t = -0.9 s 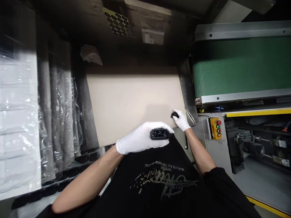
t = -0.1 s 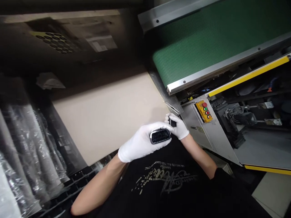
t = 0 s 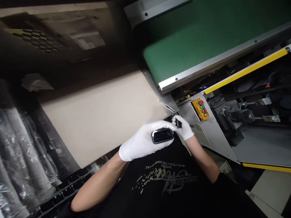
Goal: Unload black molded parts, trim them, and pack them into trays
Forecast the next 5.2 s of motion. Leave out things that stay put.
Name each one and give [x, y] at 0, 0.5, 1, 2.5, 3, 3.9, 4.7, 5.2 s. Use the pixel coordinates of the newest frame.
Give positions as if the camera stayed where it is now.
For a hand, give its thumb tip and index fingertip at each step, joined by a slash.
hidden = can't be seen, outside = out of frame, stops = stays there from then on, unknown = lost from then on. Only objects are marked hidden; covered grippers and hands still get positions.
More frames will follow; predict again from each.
black oval molded part: [162, 136] [234, 125] [247, 123] [233, 122] [203, 127] [199, 128] [275, 102] [266, 106]
black oval molded part: [178, 123] outside [278, 117] [282, 119] stops
left hand: [175, 139]/[178, 130] [246, 132]/[234, 126] [258, 130]/[246, 126] [240, 125]/[242, 120] [210, 129]/[217, 121] [204, 128]/[211, 122] [266, 108]/[271, 100] [268, 110]/[270, 101]
right hand: [176, 117]/[177, 118] outside [277, 113]/[275, 115] [240, 135]/[237, 130] [204, 132]/[199, 133] [211, 158]/[227, 169] [239, 140]/[236, 140] [234, 145]/[230, 146]

